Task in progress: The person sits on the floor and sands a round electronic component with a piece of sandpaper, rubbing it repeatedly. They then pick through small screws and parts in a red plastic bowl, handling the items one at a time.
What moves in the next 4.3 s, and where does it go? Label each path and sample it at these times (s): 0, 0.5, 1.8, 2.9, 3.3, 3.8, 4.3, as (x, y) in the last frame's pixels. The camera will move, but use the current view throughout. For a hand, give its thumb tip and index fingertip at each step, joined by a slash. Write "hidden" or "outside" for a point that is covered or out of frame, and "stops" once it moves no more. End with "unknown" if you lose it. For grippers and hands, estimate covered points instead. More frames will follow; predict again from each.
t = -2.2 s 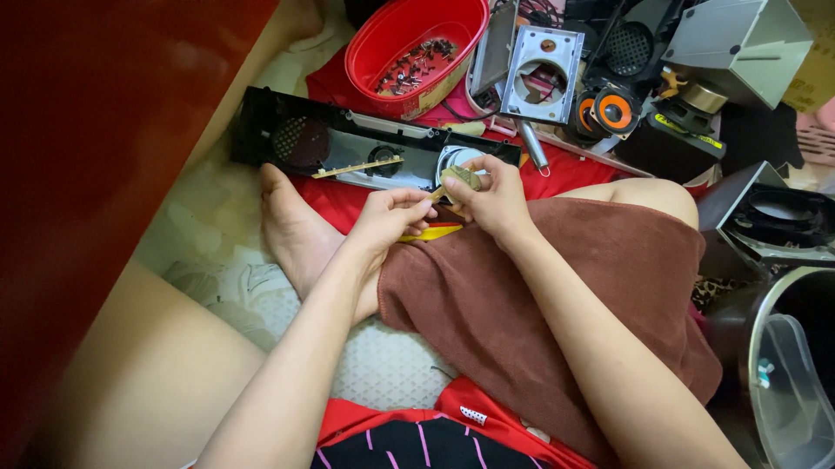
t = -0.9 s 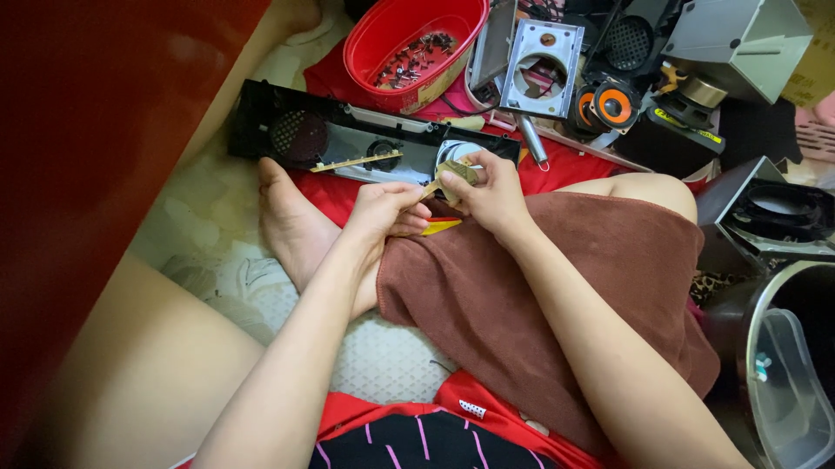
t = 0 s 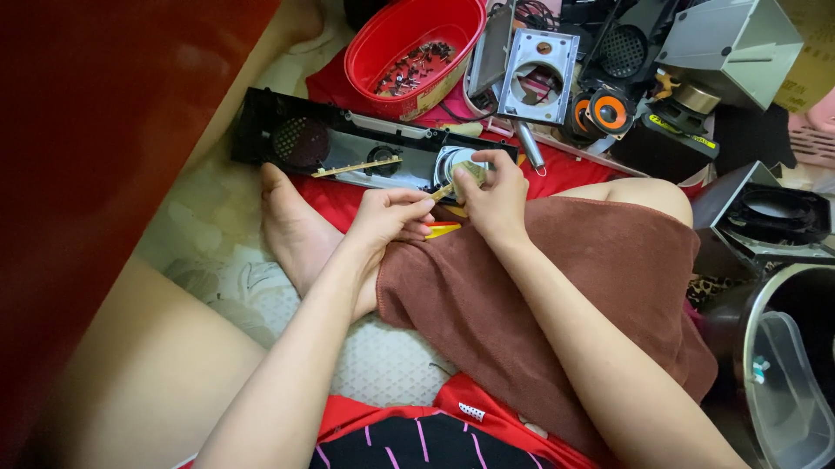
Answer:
narrow green and tan circuit board strip: (436, 197) (423, 194) (428, 195) (423, 191) (404, 184) (410, 205) (406, 227)
small olive piece of sandpaper: (470, 173) (458, 168) (466, 164) (441, 184) (434, 212) hidden hidden
left hand: (430, 202)/(429, 196) (418, 190)/(420, 197) (420, 183)/(422, 192) (427, 187)/(421, 184) (413, 183)/(406, 177) (425, 206)/(413, 193) (422, 233)/(406, 219)
right hand: (461, 170)/(473, 156) (446, 172)/(461, 143) (460, 163)/(462, 158) (429, 195)/(445, 148) (429, 225)/(436, 212) (439, 265)/(458, 253) (471, 366)/(484, 344)

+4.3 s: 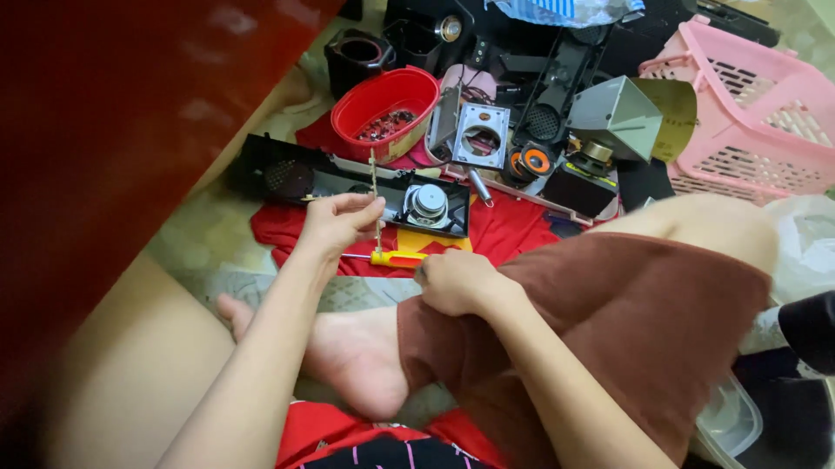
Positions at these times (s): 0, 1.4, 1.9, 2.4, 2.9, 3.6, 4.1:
narrow green and tan circuit board strip: (376, 202) (345, 212) (341, 214) (341, 213) (337, 211) stops
small olive piece of sandpaper: hidden (388, 193) (381, 196) (382, 197) (384, 198) (359, 213) (352, 211)
left hand: (387, 202)/(376, 200) (355, 199)/(358, 203) (355, 201)/(360, 208) (354, 201)/(361, 210) (350, 199)/(356, 213) (340, 190)/(353, 203) (336, 195)/(349, 212)
right hand: (425, 291)/(436, 287) (380, 199)/(392, 201) (375, 198)/(390, 203) (373, 200)/(385, 204) (378, 198)/(390, 203) (353, 220)/(364, 219) (351, 218)/(358, 212)

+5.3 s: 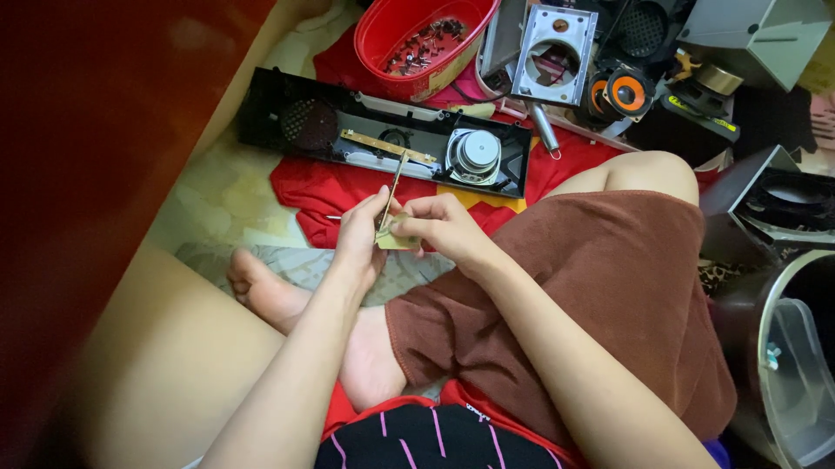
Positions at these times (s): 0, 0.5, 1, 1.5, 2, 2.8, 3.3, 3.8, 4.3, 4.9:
narrow green and tan circuit board strip: (391, 195) (392, 197) (395, 200) (412, 214) (417, 214) (417, 217) (416, 219) (412, 219) (411, 220) (410, 213)
small olive piece of sandpaper: (397, 234) (395, 223) (406, 212) (442, 183) (443, 180) (439, 182) (432, 193) stops
left hand: (385, 184)/(398, 205) (389, 183)/(396, 202) (391, 187)/(398, 196) (415, 196)/(420, 199) (427, 200)/(425, 202) (426, 211)/(428, 208) (424, 210)/(426, 206) (421, 209)/(422, 207) (420, 210)/(421, 207) (416, 201)/(418, 201)
right hand: (391, 224)/(395, 234) (396, 214)/(398, 224) (406, 198)/(411, 209) (447, 174)/(452, 171) (450, 168)/(452, 166) (446, 171)/(448, 163) (437, 178)/(445, 167) (434, 180)/(442, 166) stops

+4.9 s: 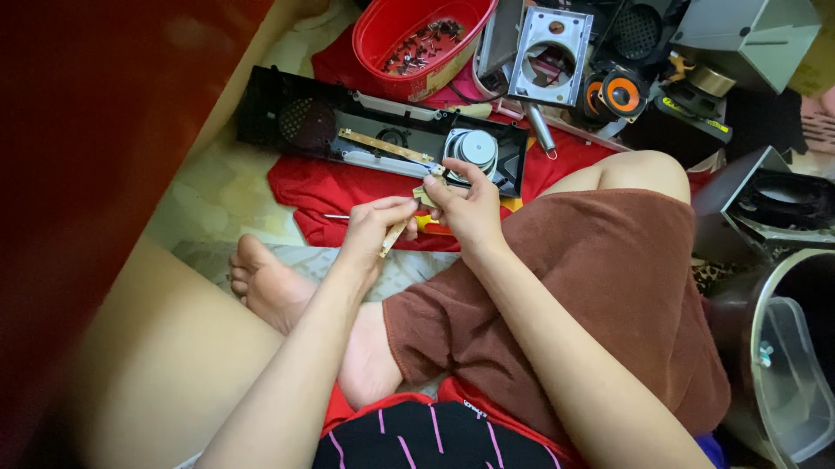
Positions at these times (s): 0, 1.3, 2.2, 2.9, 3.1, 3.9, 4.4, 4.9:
narrow green and tan circuit board strip: (410, 212) (407, 207) (406, 207) (419, 202) (414, 199) (629, 193) (600, 189) (608, 159)
small olive piece of sandpaper: (427, 194) (431, 195) (425, 195) (422, 192) (423, 191) (683, 201) (673, 201) (636, 183)
left hand: (415, 201)/(417, 201) (411, 196)/(415, 195) (410, 196)/(412, 193) (411, 200)/(414, 194) (404, 198)/(409, 193) (628, 186)/(618, 187) (583, 194)/(550, 193) (564, 131)/(518, 140)
right hand: (429, 181)/(444, 162) (431, 179)/(451, 167) (426, 180)/(439, 175) (419, 181)/(431, 179) (415, 186)/(427, 185) (670, 201)/(673, 197) (664, 210)/(660, 194) (630, 179)/(622, 164)

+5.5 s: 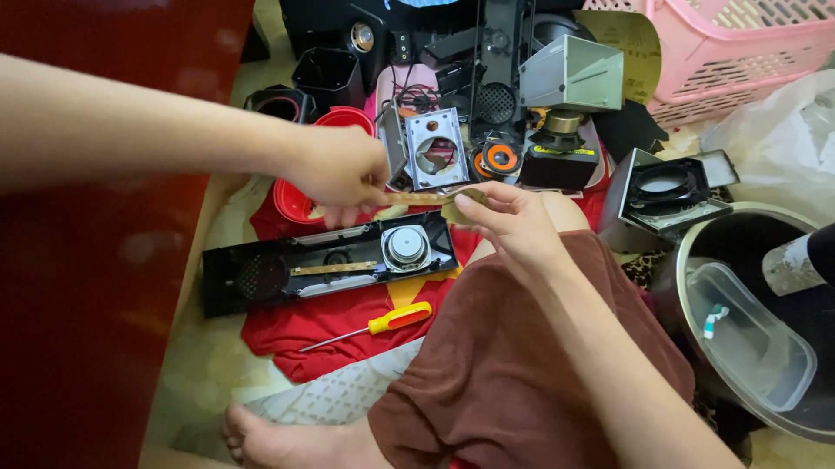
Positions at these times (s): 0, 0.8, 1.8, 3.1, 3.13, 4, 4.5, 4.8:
narrow green and tan circuit board strip: (415, 199) (408, 223) (331, 319) (330, 340) (330, 340) (331, 331) stops
small olive piece of sandpaper: (465, 206) (458, 218) (384, 292) (339, 307) (340, 306) (344, 297) stops
left hand: (378, 202)/(360, 217) (377, 233)/(359, 254) (322, 330)/(328, 339) (332, 332)/(342, 341) (331, 333)/(342, 341) (332, 337)/(341, 345) stops
right hand: (460, 201)/(457, 192) (447, 212)/(449, 204) (365, 302)/(363, 283) (313, 319)/(343, 279) (315, 319)/(344, 279) (337, 298)/(348, 285) stops

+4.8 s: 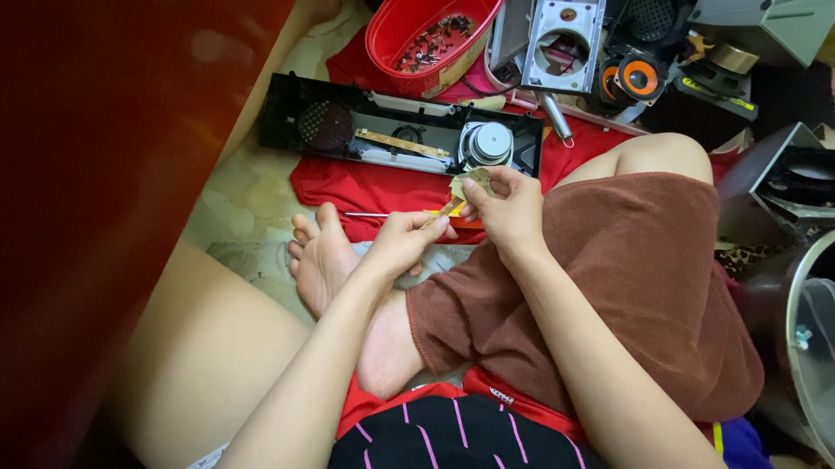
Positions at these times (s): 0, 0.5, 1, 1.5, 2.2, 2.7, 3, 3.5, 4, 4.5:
narrow green and tan circuit board strip: (442, 214) (439, 216) (439, 214) (451, 211) (445, 165) (412, 154) (390, 152) (440, 164) stops
small olive piece of sandpaper: (471, 184) (468, 183) (473, 180) (483, 181) (457, 179) (419, 228) (433, 189) hidden hidden hidden
left hand: (443, 220)/(448, 233) (442, 221)/(447, 234) (443, 220)/(447, 233) (457, 218)/(453, 236) (433, 176)/(439, 181) (405, 159)/(419, 160) (385, 160)/(391, 161) (435, 179)/(432, 168) (436, 183)/(432, 164) (442, 189)/(431, 168)
right hand: (469, 182)/(474, 172) (460, 187)/(471, 170) (470, 178)/(474, 172) (484, 176)/(480, 170) (459, 178)/(466, 183) (426, 231)/(427, 223) (423, 209)/(438, 183) (445, 169)/(435, 165) (440, 165)/(434, 155) (450, 162)/(430, 163)

